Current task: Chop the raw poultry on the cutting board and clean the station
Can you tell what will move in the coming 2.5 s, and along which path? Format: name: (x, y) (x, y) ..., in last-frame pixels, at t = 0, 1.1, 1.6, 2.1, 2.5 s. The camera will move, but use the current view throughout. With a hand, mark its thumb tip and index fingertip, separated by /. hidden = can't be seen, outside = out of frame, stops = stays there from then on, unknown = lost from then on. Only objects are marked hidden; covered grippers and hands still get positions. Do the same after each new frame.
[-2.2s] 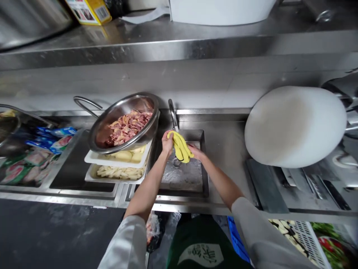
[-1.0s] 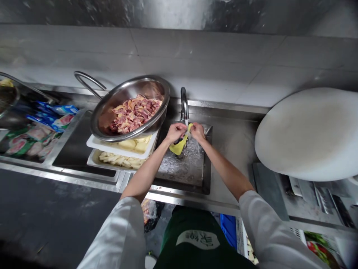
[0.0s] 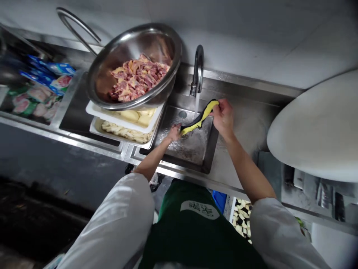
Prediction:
yellow and gray cleaning cloth: (200, 119) (206, 136) (195, 126) (195, 115) (195, 124)
left hand: (181, 136)/(182, 128) (153, 161)/(148, 154) (195, 126)/(194, 121) (190, 108)/(187, 115) (195, 120)/(195, 113)

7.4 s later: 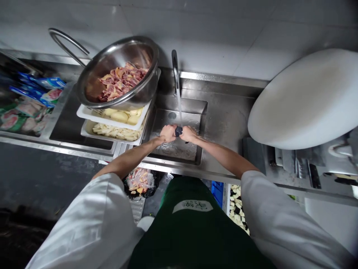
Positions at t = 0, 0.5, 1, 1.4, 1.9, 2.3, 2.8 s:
yellow and gray cleaning cloth: (178, 132) (183, 132) (182, 128) (182, 143) (191, 141) (212, 173) (186, 202)
left hand: (173, 137)/(176, 132) (188, 136)/(182, 136) (181, 123)/(186, 131) (178, 135)/(176, 144) (184, 145)/(179, 139) (186, 187)/(184, 185) (184, 250)/(190, 240)
right hand: (180, 136)/(181, 135) (183, 124)/(182, 124) unknown

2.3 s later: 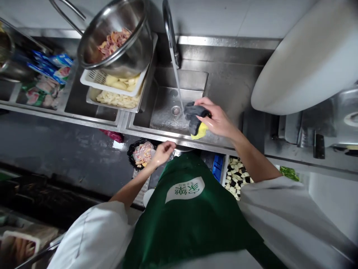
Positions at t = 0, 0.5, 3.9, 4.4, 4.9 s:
yellow and gray cleaning cloth: (196, 120) (182, 169) (143, 222) (175, 169) (200, 163)
left hand: (177, 145)/(177, 147) (176, 200)/(183, 195) unknown
right hand: (191, 117)/(190, 117) (177, 179)/(180, 181) (151, 220)/(144, 217) (182, 177)/(181, 175) (205, 164)/(198, 157)

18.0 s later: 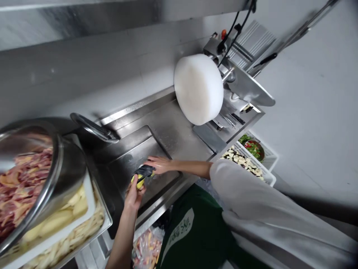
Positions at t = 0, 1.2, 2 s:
yellow and gray cleaning cloth: (143, 175) (223, 104) (232, 95)
right hand: (150, 171)/(144, 167) (279, 78)/(269, 78) (264, 53)/(256, 55)

